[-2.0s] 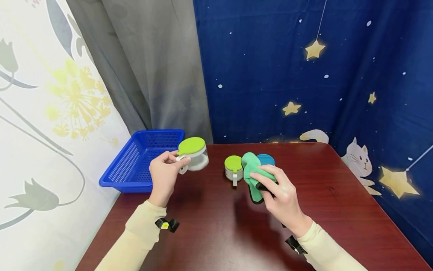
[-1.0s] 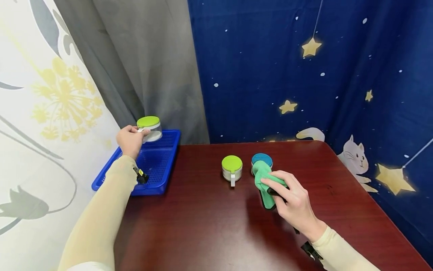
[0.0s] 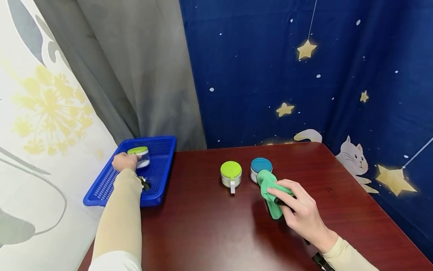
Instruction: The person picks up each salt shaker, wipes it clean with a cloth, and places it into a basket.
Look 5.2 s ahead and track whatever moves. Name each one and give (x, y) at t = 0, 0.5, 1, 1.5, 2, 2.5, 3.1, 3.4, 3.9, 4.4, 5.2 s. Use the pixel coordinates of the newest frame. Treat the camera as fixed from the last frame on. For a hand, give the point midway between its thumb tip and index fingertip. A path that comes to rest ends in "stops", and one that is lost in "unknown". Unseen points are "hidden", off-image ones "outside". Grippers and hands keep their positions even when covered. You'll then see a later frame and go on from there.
green-lidded salt jar: (231, 175) (231, 175) (231, 175) (231, 175) (231, 175) (231, 175) (231, 175) (231, 175) (231, 174) (232, 180) (239, 181)
green cleaning cloth: (270, 193) (269, 196) (271, 197) (271, 198) (271, 199) (272, 200) (270, 200) (269, 201) (270, 201) (269, 203) (260, 197)
left hand: (131, 157) (128, 161) (127, 162) (128, 148) (154, 136) (189, 150) (211, 171) (221, 178) (229, 185) (226, 186) (233, 190)
right hand: (274, 197) (272, 199) (272, 200) (273, 201) (273, 200) (272, 201) (269, 198) (267, 197) (268, 197) (266, 198) (256, 191)

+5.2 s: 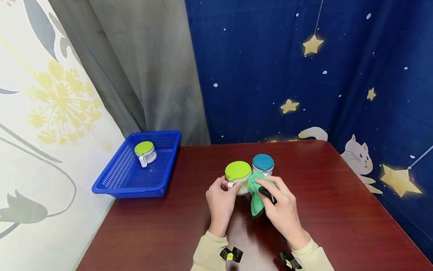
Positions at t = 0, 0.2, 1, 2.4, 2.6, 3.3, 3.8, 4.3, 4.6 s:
green-lidded salt jar: (238, 177) (240, 175) (232, 167) (236, 180) (235, 179) (234, 176) (234, 178) (235, 182) (234, 186)
green cleaning cloth: (258, 193) (253, 183) (247, 194) (251, 192) (251, 192) (252, 198) (252, 201) (254, 193) (254, 194)
left hand: (232, 186) (234, 187) (225, 183) (229, 193) (228, 193) (224, 190) (224, 190) (224, 194) (225, 197)
right hand: (254, 187) (250, 184) (245, 194) (252, 186) (252, 187) (254, 193) (253, 195) (255, 187) (255, 187)

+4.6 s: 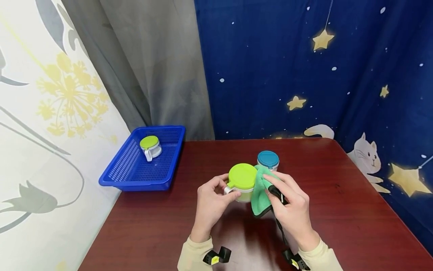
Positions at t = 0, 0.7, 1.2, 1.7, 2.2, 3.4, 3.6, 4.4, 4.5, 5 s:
green-lidded salt jar: (242, 182) (242, 183) (243, 184) (244, 187) (247, 186) (248, 187) (250, 188) (250, 191) stops
green cleaning cloth: (261, 190) (259, 199) (261, 201) (262, 203) (269, 190) (267, 204) (268, 204) (270, 193) (270, 189) (269, 186)
left hand: (231, 192) (228, 193) (230, 190) (230, 192) (231, 195) (231, 197) (232, 197) (232, 199) stops

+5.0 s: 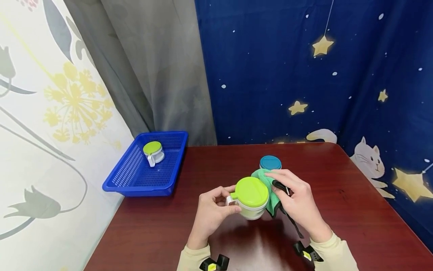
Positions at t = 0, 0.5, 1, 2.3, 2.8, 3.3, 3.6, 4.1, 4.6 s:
green-lidded salt jar: (252, 198) (252, 196) (253, 196) (256, 210) (257, 215) (256, 216) (248, 203) (242, 188) (244, 187)
green cleaning cloth: (271, 190) (269, 210) (270, 211) (270, 190) (270, 198) (276, 214) (270, 215) (263, 206) (264, 202)
left hand: (233, 206) (233, 204) (233, 204) (234, 215) (235, 218) (234, 218) (228, 209) (227, 197) (230, 197)
right hand: (266, 182) (263, 192) (263, 193) (267, 185) (264, 192) (258, 198) (258, 195) (257, 190) (260, 188)

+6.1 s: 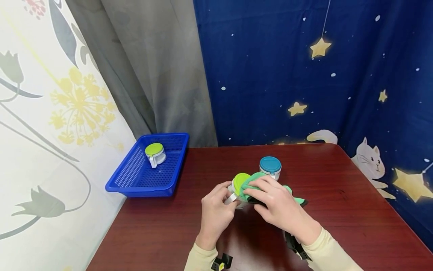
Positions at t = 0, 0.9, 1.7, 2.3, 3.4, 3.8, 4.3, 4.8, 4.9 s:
green cleaning cloth: (262, 187) (268, 189) (259, 195) (258, 194) (267, 192) (260, 193) (256, 192) (260, 193) (261, 193)
right hand: (245, 199) (257, 184) (246, 197) (246, 196) (257, 185) (248, 192) (245, 195) (249, 191) (251, 190)

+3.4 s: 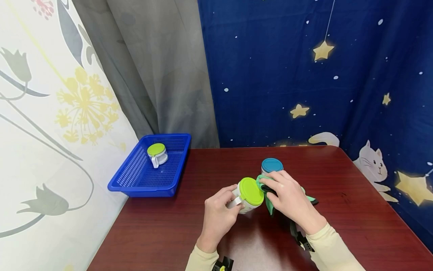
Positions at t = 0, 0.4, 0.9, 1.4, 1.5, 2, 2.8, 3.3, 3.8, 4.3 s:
green-lidded salt jar: (248, 195) (248, 196) (247, 197) (247, 197) (247, 197) (249, 198) (249, 200) (248, 203) (243, 199) (233, 187)
green cleaning cloth: (269, 193) (263, 194) (258, 193) (262, 194) (264, 194) (268, 193) (265, 193) (255, 191) (256, 192) (262, 203)
left hand: (236, 206) (237, 206) (236, 206) (235, 207) (234, 206) (235, 207) (237, 209) (237, 210) (232, 208) (222, 193)
right hand: (260, 186) (251, 193) (247, 196) (251, 192) (253, 191) (258, 186) (252, 189) (245, 198) (248, 205) (258, 197)

